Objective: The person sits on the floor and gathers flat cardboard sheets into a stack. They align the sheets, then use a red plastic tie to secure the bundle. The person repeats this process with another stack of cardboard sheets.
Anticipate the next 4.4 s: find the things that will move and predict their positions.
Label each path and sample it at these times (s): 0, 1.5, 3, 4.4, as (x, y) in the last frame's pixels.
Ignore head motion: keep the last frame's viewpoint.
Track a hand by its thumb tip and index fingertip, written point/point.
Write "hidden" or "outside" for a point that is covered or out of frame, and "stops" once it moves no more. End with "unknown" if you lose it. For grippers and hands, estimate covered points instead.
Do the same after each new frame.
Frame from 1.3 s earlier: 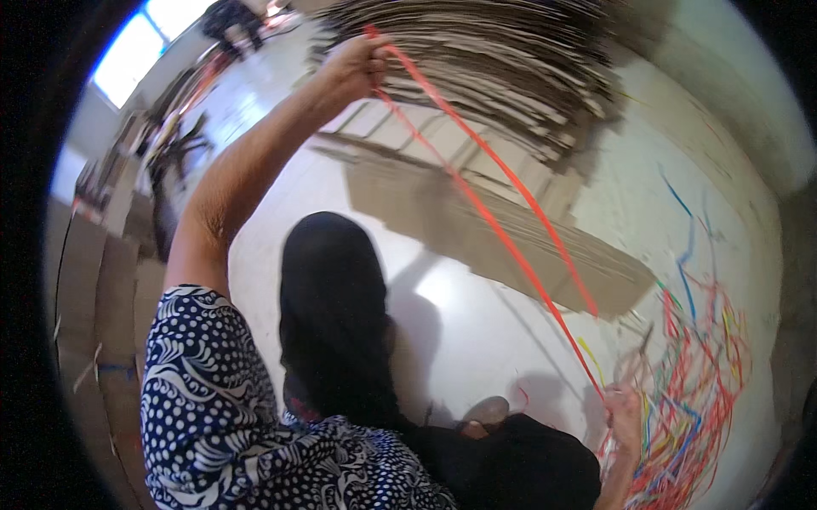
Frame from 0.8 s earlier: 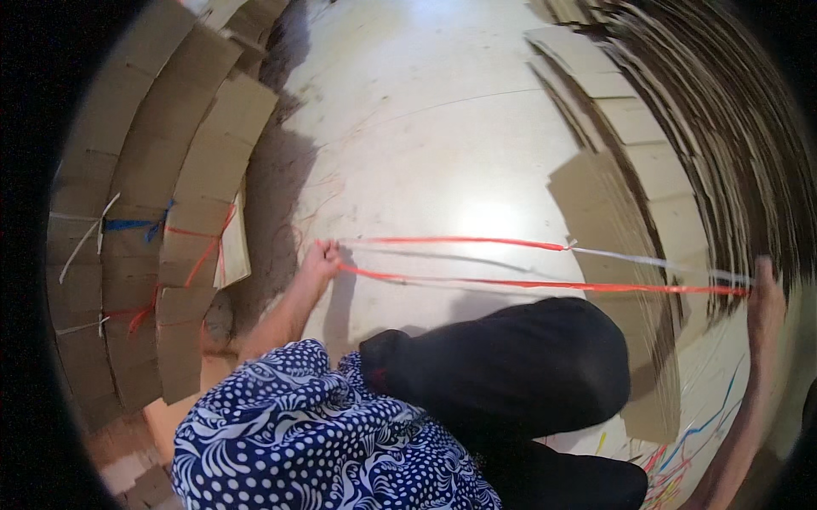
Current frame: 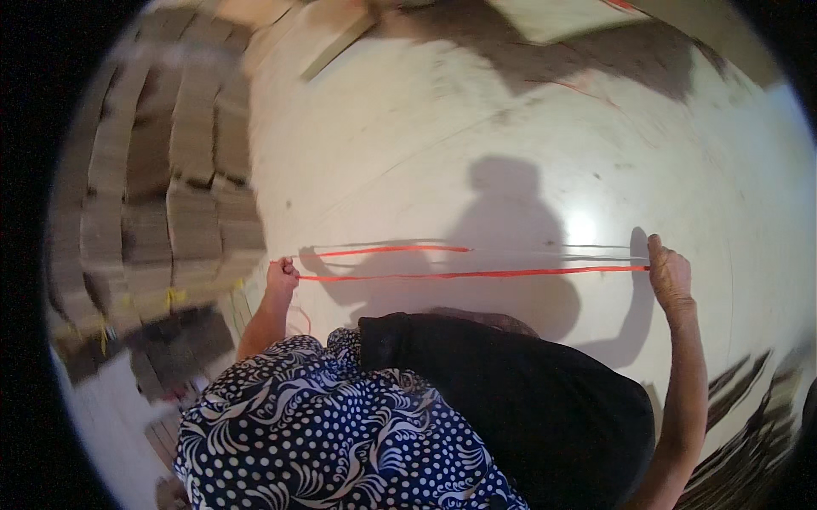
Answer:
red plastic tie: (472, 273) (426, 166) hidden hidden
bundle of flat cardboard sheets: hidden (625, 378) (535, 355) (634, 378)
left hand: (282, 258)/(284, 259) (375, 208)/(370, 179) (568, 389)/(575, 420) (639, 504)/(639, 501)
right hand: (657, 254)/(656, 244) (651, 415)/(673, 410) (463, 417)/(484, 429) outside

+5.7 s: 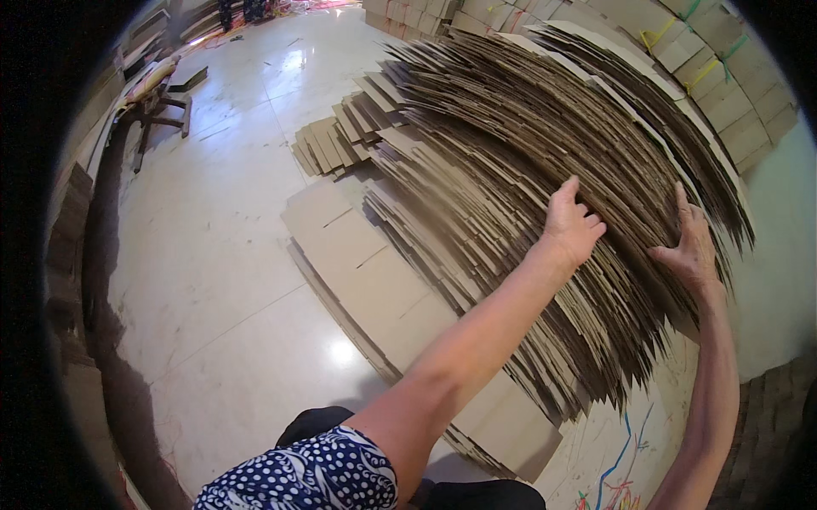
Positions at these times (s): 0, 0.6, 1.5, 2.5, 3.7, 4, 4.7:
bundle of flat cardboard sheets: (402, 319) (402, 319) (402, 319) (384, 362) (359, 392) hidden hidden
thick stack of cardboard sheets: (594, 159) (586, 179) (603, 324) (431, 326) (409, 359) (375, 431) (371, 427)
left hand: (574, 174)/(573, 192) (583, 196)/(603, 188) (578, 399)/(628, 360) (373, 372)/(376, 371) (333, 394)/(357, 379) (294, 472)/(307, 463) (349, 505)/outside
right hand: (663, 253)/(681, 182) (644, 273)/(652, 210) (643, 480)/(686, 480) (493, 446)/(502, 406) (469, 377)/(479, 338) (459, 387)/(455, 383) (437, 396)/(460, 395)

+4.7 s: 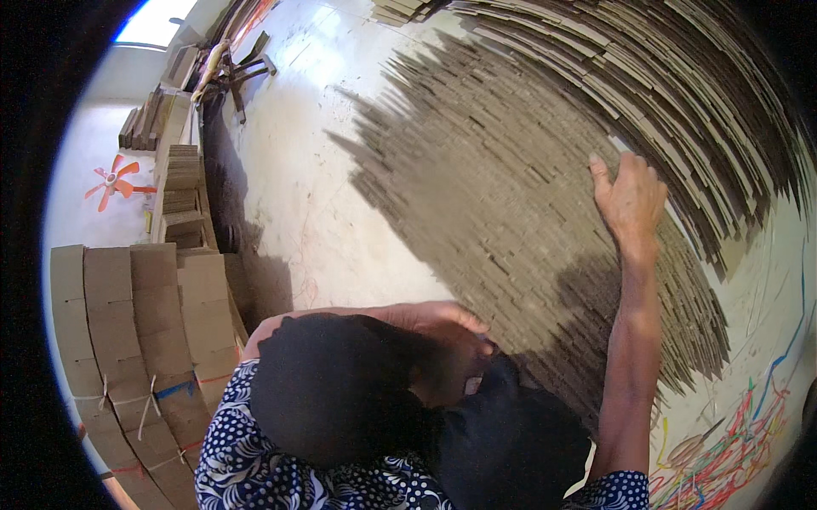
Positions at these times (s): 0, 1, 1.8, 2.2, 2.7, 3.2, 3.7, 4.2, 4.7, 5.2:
bundle of flat cardboard sheets: hidden hidden (445, 267) (462, 280) (460, 279) (459, 267) (453, 294) (458, 270) (462, 272) (454, 268)
thick stack of cardboard sheets: (523, 217) (502, 184) stops
left hand: (487, 329)/(493, 343) (455, 264)/(461, 263) (354, 198)/(365, 193) (382, 207)/(388, 212) (383, 206)/(391, 206) (388, 201)/(393, 196) (373, 193)/(377, 207) (377, 173)/(390, 167) (381, 173)/(395, 165) (377, 178)/(393, 185)
right hand: (596, 157)/(627, 165) (558, 364)/(581, 337) (560, 370)/(568, 347) (586, 403)/(598, 391) (579, 389)/(581, 376) (586, 374)/(591, 366) (583, 396)/(595, 382) (568, 332)/(573, 308) (569, 336)/(573, 321) (573, 341)/(571, 300)

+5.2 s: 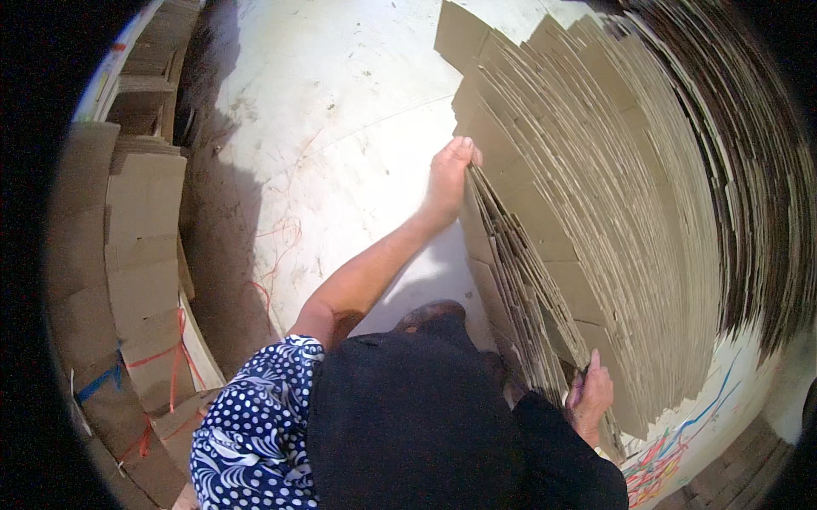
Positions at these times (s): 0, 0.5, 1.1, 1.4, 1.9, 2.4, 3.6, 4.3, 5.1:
bundle of flat cardboard sheets: (523, 293) (510, 288) (511, 285) (488, 280) (485, 273) (490, 293) (504, 257) (499, 265) (505, 272)
left hand: (467, 141)/(476, 157) (434, 118)/(445, 132) (430, 118)/(434, 129) (390, 139)/(398, 147) (393, 134)/(407, 152) (406, 144)/(401, 163) (416, 84)/(431, 94) (425, 101)/(423, 102) (409, 98)/(414, 112)
right hand: (579, 377)/(597, 349) (594, 338)/(614, 318) (608, 338)/(621, 321) (597, 343)/(612, 320) (598, 336)/(604, 314) (599, 342)/(605, 315) (579, 317)/(574, 309) (562, 320)/(567, 300) (597, 299)/(607, 289)

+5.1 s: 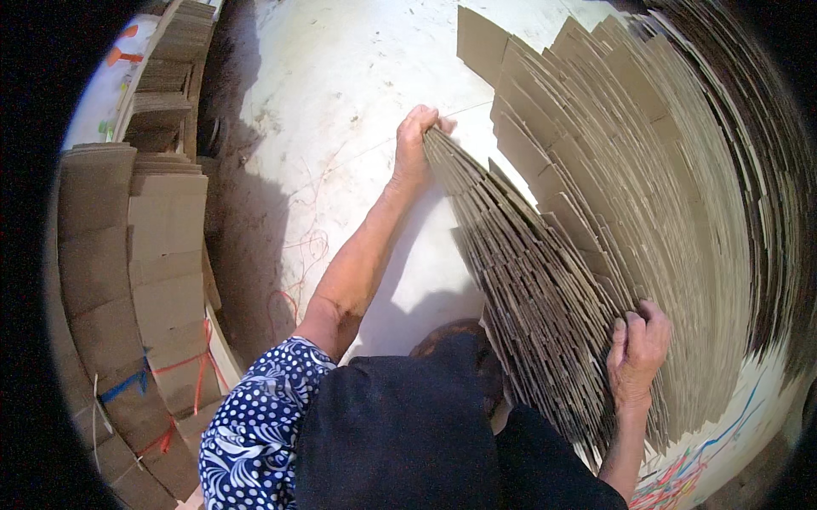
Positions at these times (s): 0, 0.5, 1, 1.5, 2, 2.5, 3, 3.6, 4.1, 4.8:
bundle of flat cardboard sheets: (530, 293) (516, 318) (544, 280) (546, 275) (528, 304) (530, 305) (535, 274) (536, 273) (528, 305) (535, 300)
left hand: (430, 111)/(437, 125) (406, 156)/(406, 165) (480, 90)/(493, 83) (471, 91)/(475, 107) (433, 136)/(433, 143) (434, 138)/(432, 144) (455, 94)/(452, 100) (481, 63)/(492, 78) (439, 119)/(437, 135) (441, 119)/(443, 136)
right hand: (622, 325)/(633, 315) (627, 323)/(631, 305) (621, 305)/(633, 279) (614, 307)/(623, 274) (638, 315)/(660, 291) (634, 305)/(644, 281) (630, 272)/(638, 241) (618, 275)/(622, 243) (635, 268)/(653, 242) (650, 300)/(649, 249)

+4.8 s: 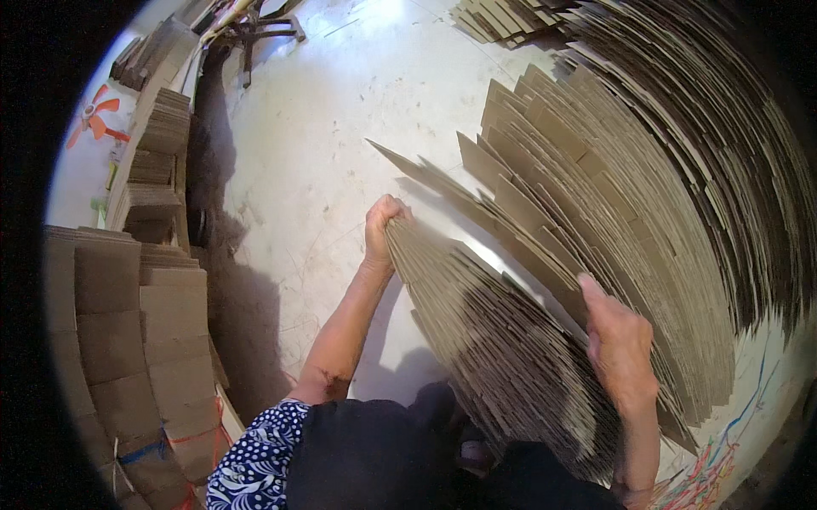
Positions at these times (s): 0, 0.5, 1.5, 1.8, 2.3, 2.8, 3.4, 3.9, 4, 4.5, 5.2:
bundle of flat cardboard sheets: (504, 344) (519, 343) (537, 302) (537, 304) (537, 318) (545, 316) (517, 322) (512, 327) stops
left hand: (394, 203)/(398, 217) (401, 194)/(403, 208) (472, 134)/(477, 137) (467, 136)/(470, 143) (450, 162)/(448, 170) (460, 160)/(467, 146) (427, 180)/(428, 182) (574, 313)/(565, 290) (574, 313)/(562, 295) (573, 314)/(556, 300) (572, 315)/(556, 301)
right hand: (603, 319)/(589, 277) (617, 313)/(627, 312) (616, 330)/(624, 329) (621, 324)/(628, 299) (634, 311)/(642, 285) (624, 307)/(622, 278) (571, 345)/(581, 301) (620, 288)/(642, 254) (619, 286)/(636, 255) (634, 303)/(632, 290) (636, 289)/(645, 282)

